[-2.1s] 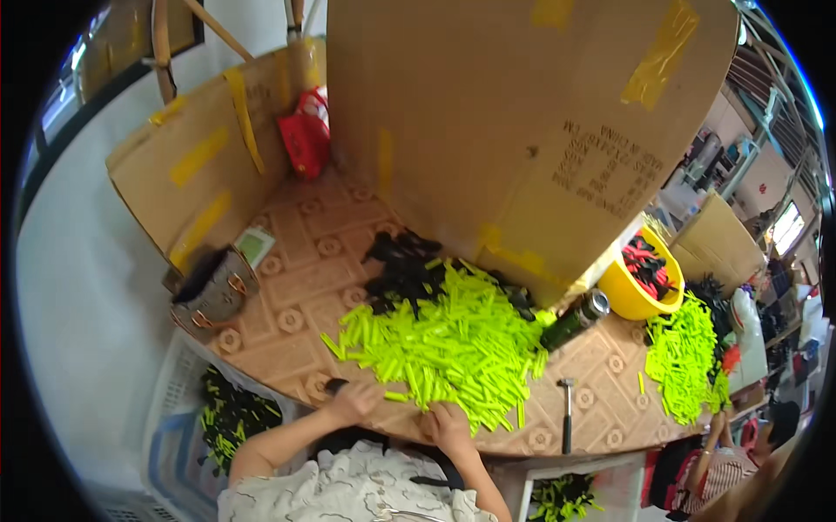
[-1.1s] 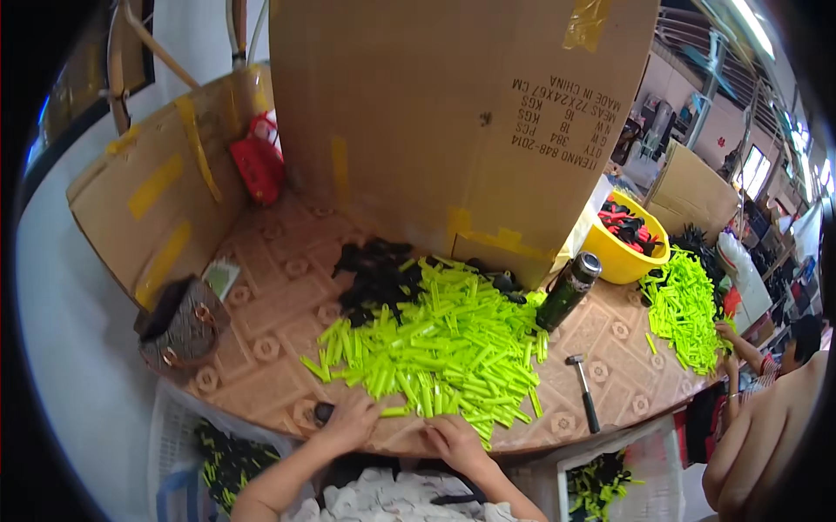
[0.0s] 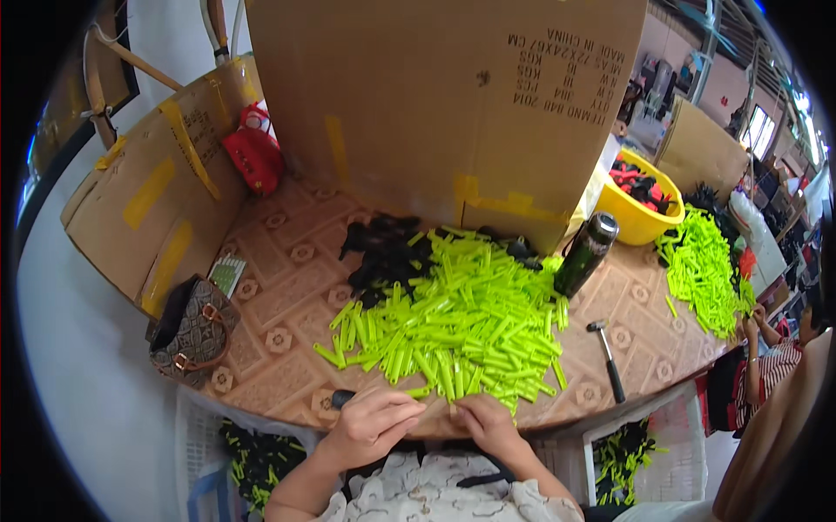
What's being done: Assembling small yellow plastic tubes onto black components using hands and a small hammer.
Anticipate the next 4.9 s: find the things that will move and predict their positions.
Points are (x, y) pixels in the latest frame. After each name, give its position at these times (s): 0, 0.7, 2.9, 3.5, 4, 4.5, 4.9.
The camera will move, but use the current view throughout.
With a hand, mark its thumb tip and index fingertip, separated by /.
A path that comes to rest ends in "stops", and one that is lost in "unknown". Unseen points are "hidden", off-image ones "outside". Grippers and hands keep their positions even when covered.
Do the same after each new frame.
left hand: (416, 422)/(422, 410) outside unknown
right hand: (458, 412)/(458, 405) (687, 499)/(645, 516) unknown

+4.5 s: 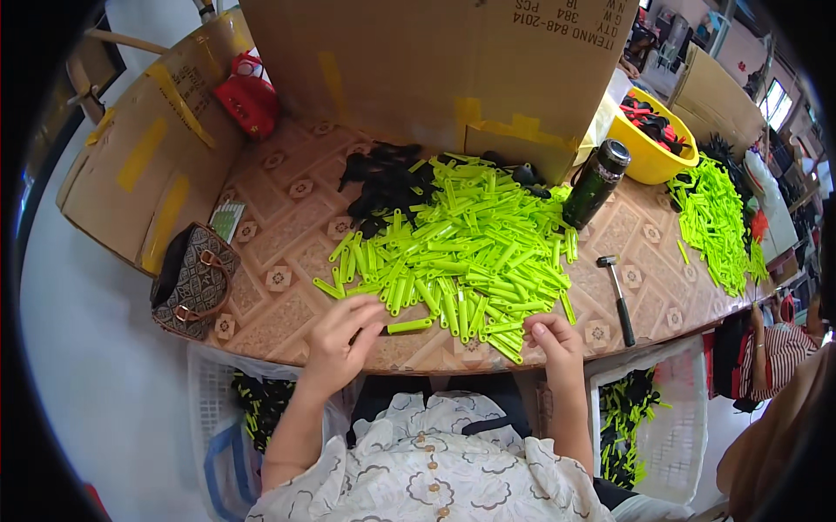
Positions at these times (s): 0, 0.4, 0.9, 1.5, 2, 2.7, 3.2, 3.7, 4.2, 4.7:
left hand: (379, 328)/(378, 307) (420, 368)/(424, 358) (378, 506)/(407, 475) outside outside (384, 327)/(383, 308) (300, 492)/(284, 456) unknown
right hand: (537, 325)/(528, 321) (481, 353)/(478, 350) (645, 446)/(647, 432) unknown

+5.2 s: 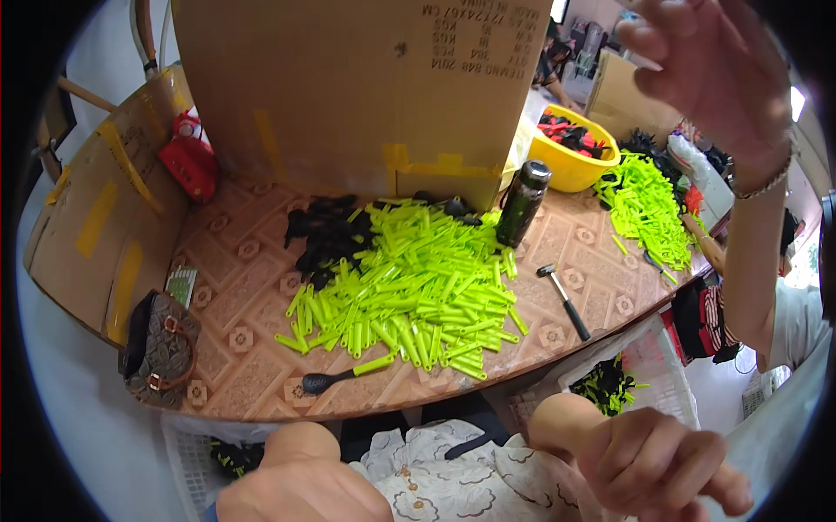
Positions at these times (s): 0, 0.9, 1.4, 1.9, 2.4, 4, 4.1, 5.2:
left hand: outside (365, 413)/(387, 382) (365, 394)/(379, 368) outside/(185, 518) outside (388, 410)/(390, 395) (387, 409)/(390, 394) (378, 427)/(381, 410)
right hand: (703, 493)/(752, 463) (519, 384)/(486, 377) (514, 395)/(488, 386) unknown

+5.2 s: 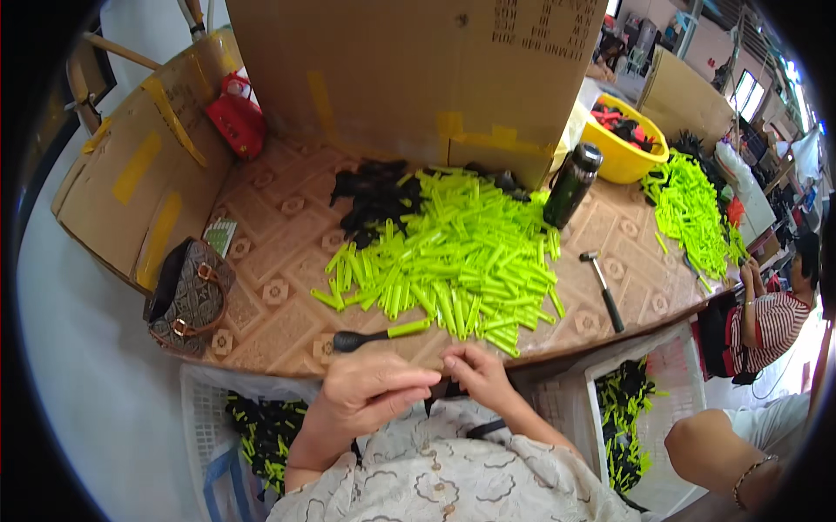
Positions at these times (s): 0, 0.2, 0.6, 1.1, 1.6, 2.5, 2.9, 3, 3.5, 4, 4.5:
left hand: (427, 396)/(433, 376) (429, 393)/(440, 380) (438, 382)/(449, 365) (409, 440)/(414, 416) outside (388, 343)/(389, 321) (396, 339)/(399, 320) (399, 336)/(402, 318) (404, 332)/(402, 315) (310, 322)/(309, 319) (288, 487)/(288, 486)
right hand: (447, 360)/(441, 360) (446, 361)/(441, 360) (442, 350)/(437, 351) (435, 364)/(430, 364) (434, 373)/(430, 372) (428, 334)/(423, 316) (428, 332)/(420, 321) (429, 331)/(423, 321) (424, 275)/(420, 266) (316, 280)/(319, 278) (286, 460)/(284, 456)

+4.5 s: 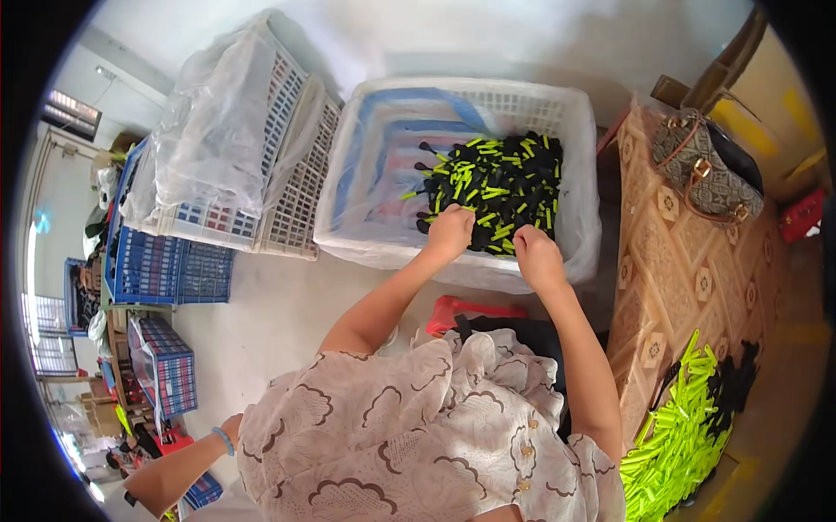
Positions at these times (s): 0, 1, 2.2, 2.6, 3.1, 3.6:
left hand: (473, 218)/(472, 217) (659, 352)/(672, 341) (656, 326)/(664, 323) (484, 208)/(478, 179) (530, 231)/(532, 209) (573, 349)/(578, 339)
right hand: (519, 237)/(523, 234) (700, 342)/(705, 338) (698, 364)/(703, 360) (527, 231)/(528, 210) (547, 254)/(554, 233) (570, 343)/(573, 331)

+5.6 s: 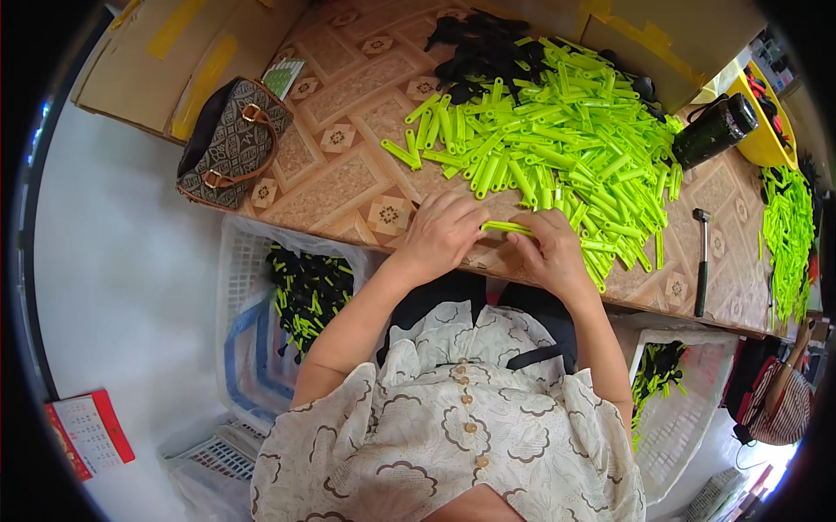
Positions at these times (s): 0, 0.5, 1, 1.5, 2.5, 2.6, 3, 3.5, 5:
black slotted spoon with yellow-green handle: (473, 222) (469, 217) (460, 224) (432, 214) (454, 218) (443, 196) (401, 127) (261, 306) (286, 308)
left hand: (478, 234)/(483, 216) (473, 230)/(478, 213) (477, 232)/(474, 220) (449, 223)/(447, 207) (463, 231)/(468, 210) (454, 208)/(455, 191) (410, 137)/(409, 135) (268, 306)/(255, 302) (296, 305)/(281, 299)
right hand: (513, 238)/(517, 223) (517, 235)/(514, 219) (497, 223)/(494, 207) (467, 217)/(466, 202) (495, 227)/(493, 210) (487, 205)/(485, 190) (445, 114)/(438, 109) (267, 280)/(264, 280) (289, 275)/(289, 279)

